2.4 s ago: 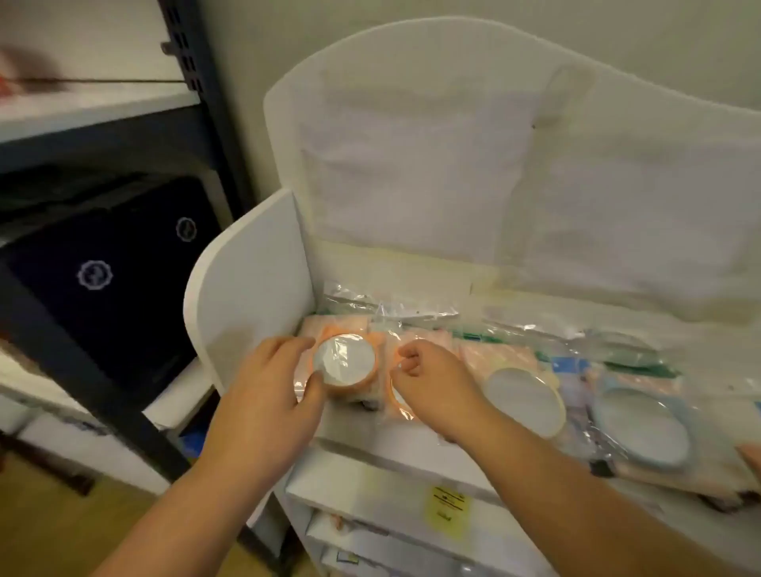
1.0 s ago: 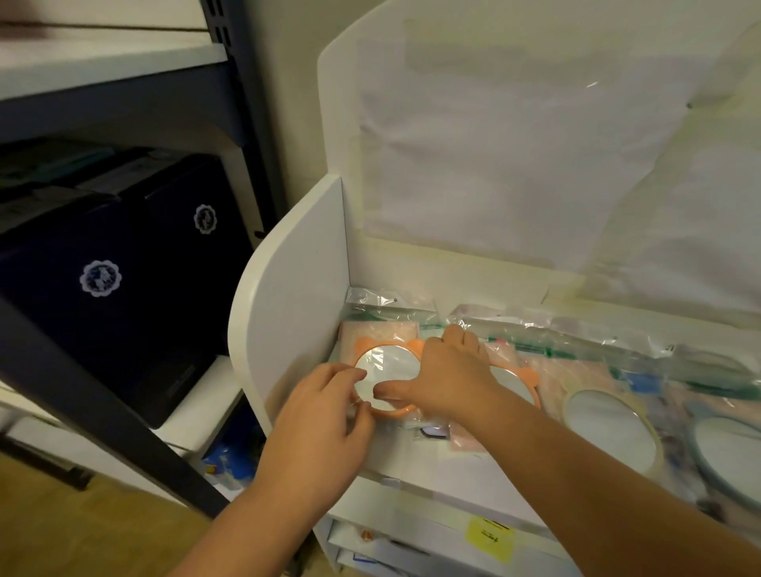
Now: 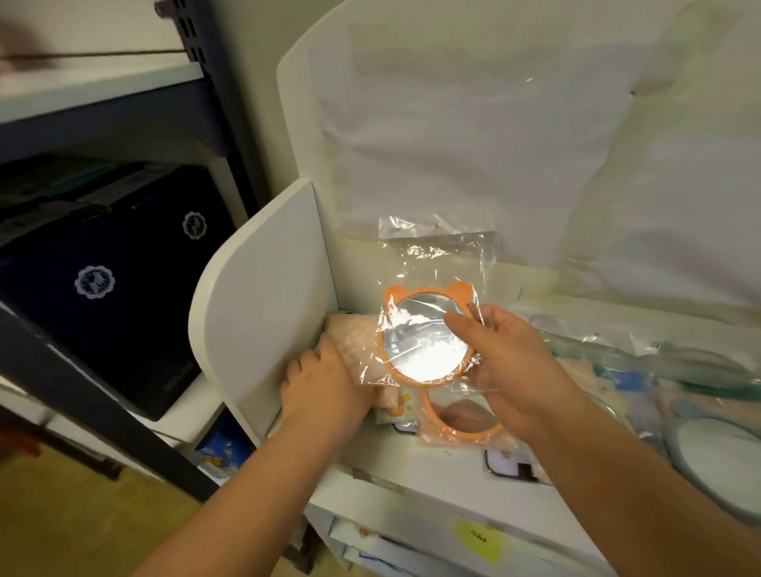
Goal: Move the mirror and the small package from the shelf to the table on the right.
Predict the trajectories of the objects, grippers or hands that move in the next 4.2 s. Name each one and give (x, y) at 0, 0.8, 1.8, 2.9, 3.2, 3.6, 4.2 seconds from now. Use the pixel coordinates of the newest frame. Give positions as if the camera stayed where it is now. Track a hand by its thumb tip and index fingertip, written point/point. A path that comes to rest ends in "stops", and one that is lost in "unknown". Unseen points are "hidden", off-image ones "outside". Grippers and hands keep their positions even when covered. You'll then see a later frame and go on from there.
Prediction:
orange bear-ear mirror in clear wrap: (426, 337) (594, 435) hidden hidden outside outside outside
pink quilted package: (357, 351) (376, 355) hidden hidden outside outside outside
left hand: (377, 382)/(325, 340) (357, 369)/(346, 346) unknown
right hand: (443, 317)/(444, 320) (650, 415)/(598, 390) unknown

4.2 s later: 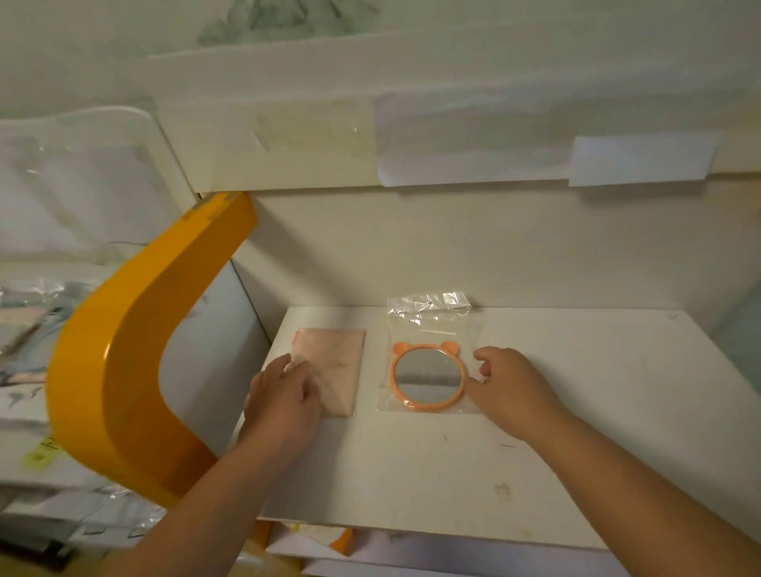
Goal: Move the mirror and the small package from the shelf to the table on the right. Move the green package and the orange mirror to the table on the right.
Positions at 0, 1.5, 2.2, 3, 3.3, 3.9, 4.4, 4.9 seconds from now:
left hand: (306, 386)/(313, 393) outside outside outside outside outside outside outside
right hand: (466, 377)/(474, 350) outside outside outside outside outside outside outside

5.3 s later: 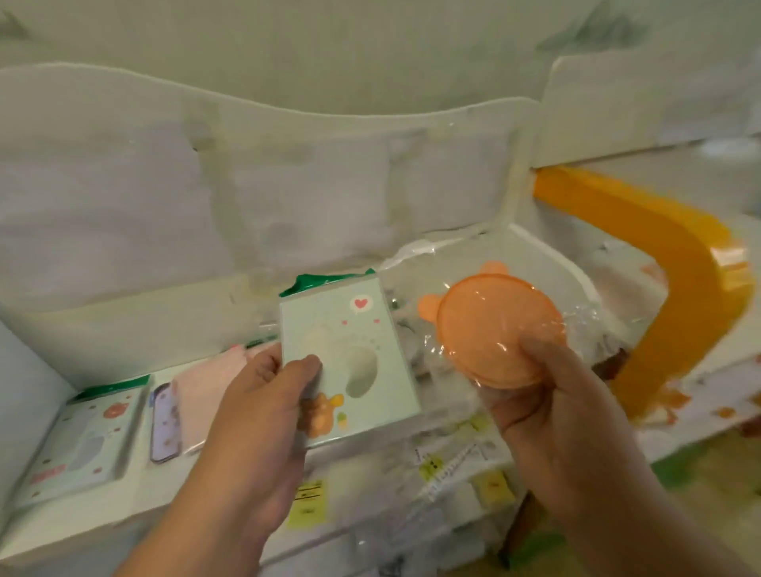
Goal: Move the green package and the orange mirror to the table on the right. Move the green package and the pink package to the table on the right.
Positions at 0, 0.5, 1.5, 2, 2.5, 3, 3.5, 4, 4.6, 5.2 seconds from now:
orange cat-ear mirror in clear wrap: (499, 330) outside outside (672, 274) (711, 266) (698, 273) stops
green footprint package with heart: (348, 359) outside (745, 299) (704, 264) (726, 258) (742, 260) stops
left hand: (318, 362)/(335, 354) outside (745, 292)/(744, 279) (720, 261)/(716, 250) (740, 256)/(739, 244) outside/(741, 249) outside/(738, 228) outside (750, 474)/(653, 423) (368, 504)/(286, 470)
right hand: (523, 331)/(516, 315) outside outside (715, 288)/(694, 280) outside/(733, 241) outside outside outside (759, 371)/(720, 334) (423, 420)/(388, 391)

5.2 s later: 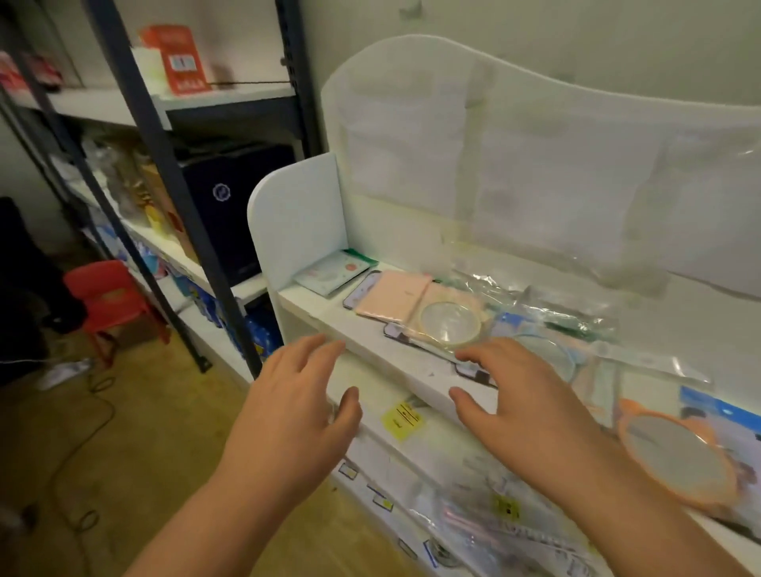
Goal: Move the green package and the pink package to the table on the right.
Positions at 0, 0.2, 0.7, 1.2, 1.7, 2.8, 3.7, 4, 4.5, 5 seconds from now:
green footprint package with red bear: (334, 271) (334, 271) (334, 271) (336, 266) (346, 262) (343, 255) (533, 391) outside hidden hidden
pink quilted package: (394, 295) (394, 295) (394, 295) (394, 295) (388, 291) (380, 266) outside hidden hidden hidden
left hand: (361, 381)/(343, 323) (339, 324)/(324, 281) (323, 286)/(310, 275) (323, 267)/(325, 277) (330, 253)/(339, 256) (328, 252)/(338, 249) (493, 407)/(510, 383) outside unknown
right hand: (449, 389)/(448, 351) (407, 319)/(405, 294) (378, 291)/(383, 273) (362, 304)/(373, 282) (375, 322)/(377, 293) (391, 276)/(407, 268) outside unknown

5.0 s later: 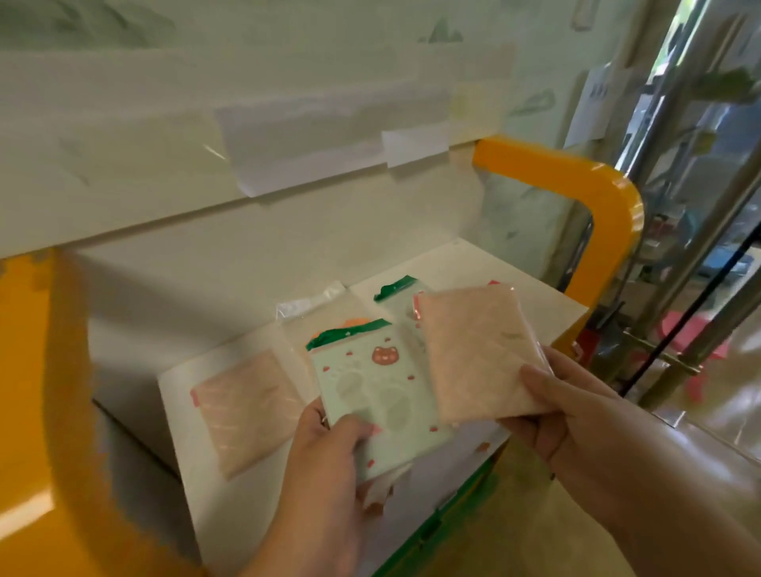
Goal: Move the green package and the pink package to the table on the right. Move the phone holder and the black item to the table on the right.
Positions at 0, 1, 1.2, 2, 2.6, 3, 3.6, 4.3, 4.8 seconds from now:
green footprint package with red bear: (378, 399) (446, 298) (436, 303) (436, 303) (436, 303) (436, 303) (436, 303) hidden hidden
pink quilted package: (484, 352) (545, 242) (530, 246) (315, 358) (313, 378) (313, 378) (313, 378) hidden hidden
left hand: (378, 430)/(363, 391) (435, 315)/(416, 299) (416, 307)/(374, 288) (281, 422)/(207, 406) (278, 393)/(225, 355) (307, 366)/(249, 310) outside unknown
right hand: (523, 367)/(507, 343) (534, 268)/(516, 259) (513, 274)/(495, 266) (299, 378)/(280, 368) (306, 349)/(287, 333) (348, 324)/(329, 296) (216, 515)/(149, 465) unknown

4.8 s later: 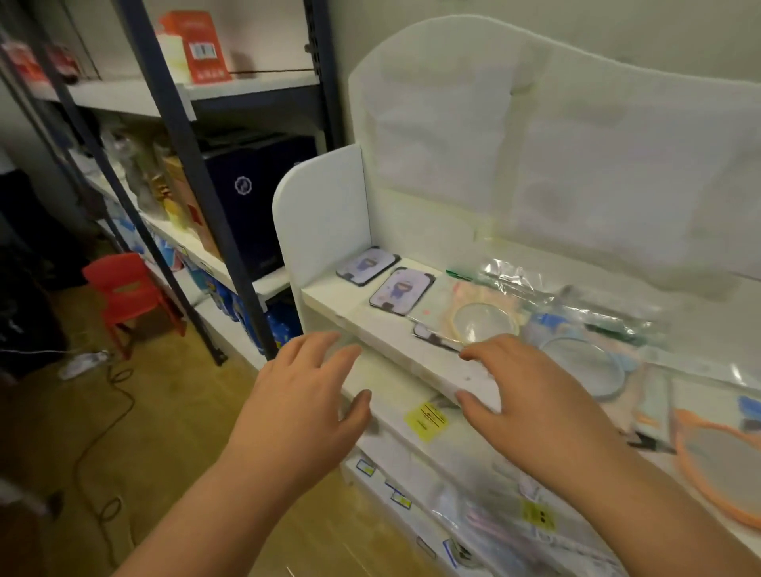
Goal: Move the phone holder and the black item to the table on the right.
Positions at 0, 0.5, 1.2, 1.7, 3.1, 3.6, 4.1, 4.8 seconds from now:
purple cartoon phone holder: (367, 264) (367, 264) (376, 262) (374, 268) (358, 242) (423, 262) outside hidden
purple cartoon phone holder with black back: (402, 290) (402, 290) (402, 290) (401, 290) (412, 280) (528, 319) outside hidden
left hand: (372, 391)/(360, 340) (356, 295)/(351, 268) (370, 275)/(366, 255) (370, 261)/(361, 246) (345, 232)/(346, 225) (405, 249)/(414, 244) (739, 482)/outside unknown
right hand: (454, 387)/(452, 346) (406, 293)/(407, 272) (379, 283)/(386, 270) (378, 283)/(387, 267) (389, 279)/(390, 261) (510, 307)/(522, 290) unknown

